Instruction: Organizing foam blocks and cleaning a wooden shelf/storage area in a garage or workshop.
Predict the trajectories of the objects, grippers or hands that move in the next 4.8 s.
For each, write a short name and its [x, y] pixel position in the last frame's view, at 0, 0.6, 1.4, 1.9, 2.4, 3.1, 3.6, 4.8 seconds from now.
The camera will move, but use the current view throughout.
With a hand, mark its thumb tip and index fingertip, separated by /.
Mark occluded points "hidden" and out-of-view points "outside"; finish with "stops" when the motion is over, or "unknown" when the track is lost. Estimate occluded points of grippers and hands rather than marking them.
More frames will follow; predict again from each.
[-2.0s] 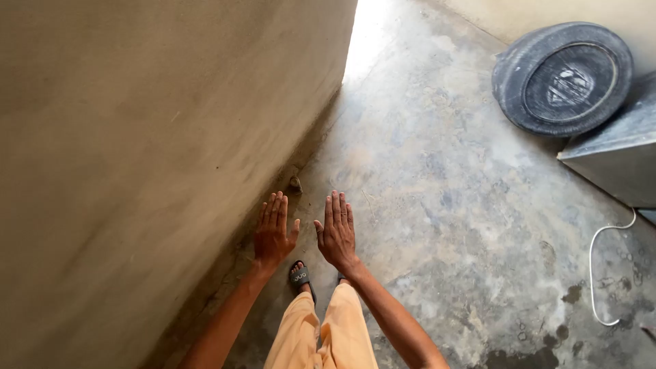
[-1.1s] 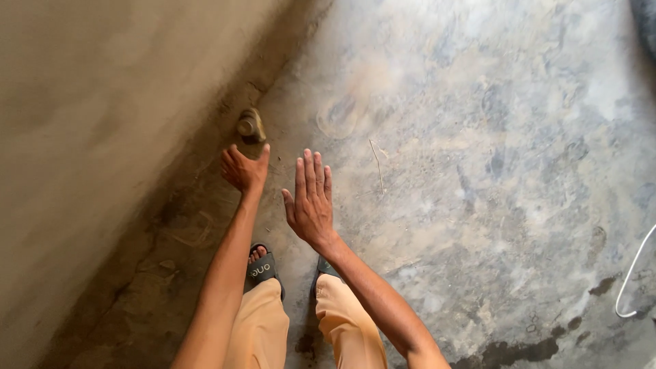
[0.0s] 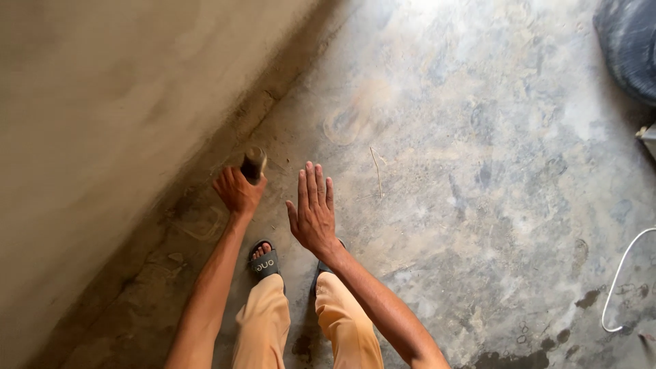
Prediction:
small dusty bottle: [253, 165] [223, 197] outside outside outside outside outside outside
left hand: [262, 174]/[241, 171] [259, 201]/[234, 193] [224, 296]/[182, 305] outside outside outside outside outside
right hand: [289, 202]/[304, 171] [276, 213]/[284, 178] [265, 280]/[250, 234] outside/[208, 341] outside outside outside outside

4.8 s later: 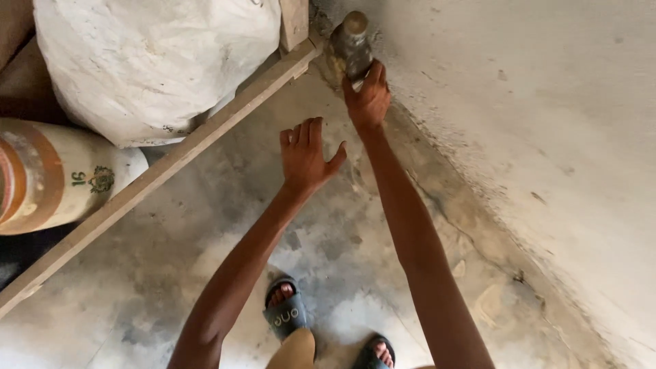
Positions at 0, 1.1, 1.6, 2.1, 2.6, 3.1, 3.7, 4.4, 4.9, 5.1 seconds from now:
small dusty bottle: [353, 47] [337, 16] [337, 16] [337, 16] [337, 16] [337, 16] hidden hidden hidden hidden
left hand: [342, 143]/[320, 119] [327, 143]/[315, 122] [323, 142]/[318, 113] [319, 141]/[307, 113] [332, 141]/[321, 110] [367, 139]/[347, 86] unknown
right hand: [347, 75]/[368, 61] [337, 92]/[341, 56] [337, 84]/[345, 58] [333, 124]/[348, 93] [352, 135]/[364, 101] [397, 134]/[418, 74] unknown

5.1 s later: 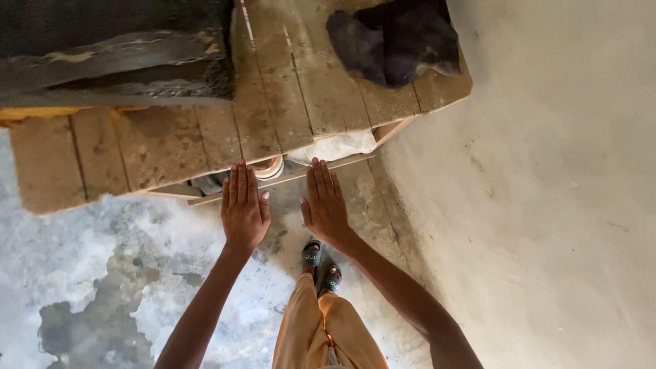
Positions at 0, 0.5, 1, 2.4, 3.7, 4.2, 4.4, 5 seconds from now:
large black foam block with a yellow patch: [111, 34] [111, 34] [111, 34] [111, 34] [111, 34] outside outside outside
left hand: [265, 191]/[248, 165] [248, 213]/[225, 192] [230, 225]/[204, 202] [149, 188]/[125, 160] [67, 20]/outside outside outside outside
right hand: [302, 200]/[311, 168] [301, 203]/[305, 171] [288, 207]/[296, 172] [215, 174]/[227, 139] [261, 28]/[264, 31] [260, 34]/[251, 36] [260, 32]/[254, 36] [287, 8]/[275, 10]

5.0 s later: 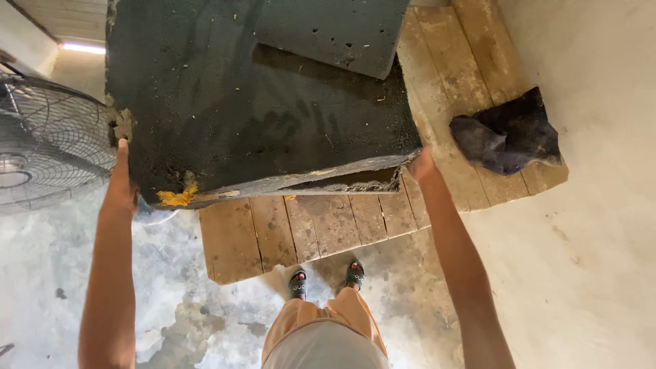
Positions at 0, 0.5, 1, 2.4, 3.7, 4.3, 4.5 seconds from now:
large black foam block with a yellow patch: [258, 99] [267, 90] [273, 88] [270, 66] [293, 71] [302, 56] [313, 62]
small thin dark foam slab: [332, 31] [332, 31] [356, 20] [460, 73] [476, 70] [476, 70] hidden
left hand: [123, 143]/[139, 143] [172, 133]/[130, 118] [185, 131]/[139, 113] [175, 117]/[124, 108] [155, 85]/[148, 100] [175, 73]/[143, 60] [184, 70]/[165, 46]
right hand: [421, 132]/[404, 128] [409, 77]/[416, 77] [403, 39]/[419, 39] [460, 114]/[485, 109] [426, 89]/[449, 89] [460, 78]/[483, 47] [479, 83]/[502, 55]

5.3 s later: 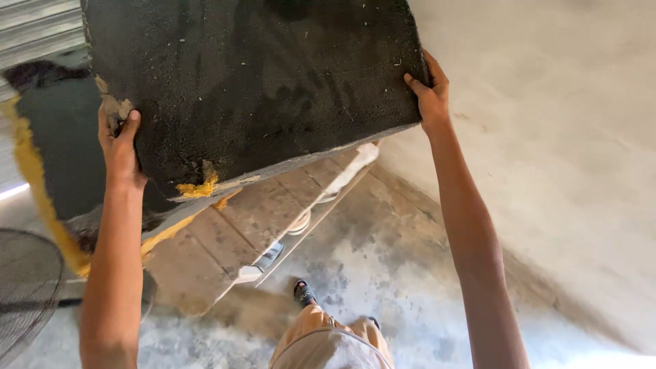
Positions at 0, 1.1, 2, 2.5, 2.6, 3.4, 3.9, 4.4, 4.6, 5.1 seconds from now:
large black foam block with a yellow patch: [261, 77] [399, 145] [433, 185] [430, 197] [425, 201] [348, 205] [324, 193] [315, 191] [320, 190] [319, 183]
left hand: [135, 112]/[115, 91] [298, 158]/[272, 138] [341, 203]/[328, 185] [341, 215]/[328, 196] [337, 218]/[325, 198] [279, 243]/[266, 228] [270, 249]/[254, 239] [264, 239]/[245, 233] [269, 237]/[249, 231] [258, 219]/[233, 217]
right hand: [405, 77]/[416, 49] [514, 199]/[528, 181] [532, 258]/[545, 245] [526, 266]/[536, 253] [519, 269]/[528, 255] [432, 230]/[438, 217] [403, 199]/[406, 186] [387, 175]/[390, 160] [387, 169]/[390, 155] [382, 152]/[384, 136]

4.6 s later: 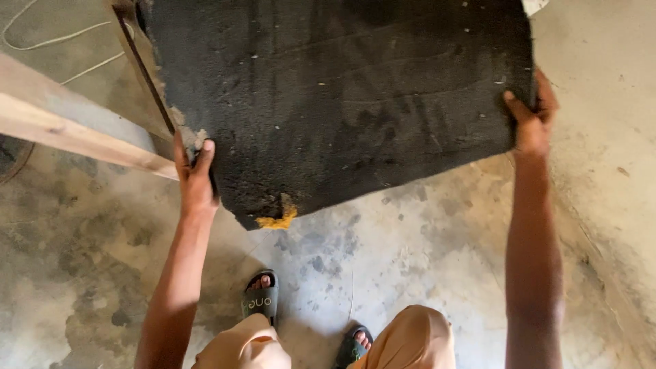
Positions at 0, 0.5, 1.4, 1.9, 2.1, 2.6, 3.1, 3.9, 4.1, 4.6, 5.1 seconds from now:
large black foam block with a yellow patch: [343, 87] [344, 70] [266, 24] [254, 35] [249, 38] [248, 58] [254, 58] [230, 39] [226, 39] [219, 31] [219, 31]
left hand: [209, 145]/[184, 122] [189, 90]/[142, 69] [164, 65]/[104, 56] [209, 144]/[173, 132] [205, 141]/[189, 146] [185, 146]/[177, 140] [188, 137]/[134, 109] [164, 111]/[164, 107] [154, 117]/[165, 106] [175, 143]/[207, 129] [249, 132]/[240, 104]
right hand: [503, 95]/[524, 64] [512, 44]/[534, 8] [403, 33]/[414, 13] [389, 56]/[395, 47] [392, 57]/[397, 53] [397, 90]/[404, 98] [382, 98]/[369, 100] [365, 43]/[383, 54] [365, 37]/[384, 54] [375, 50]/[374, 64] [341, 69]/[358, 51]

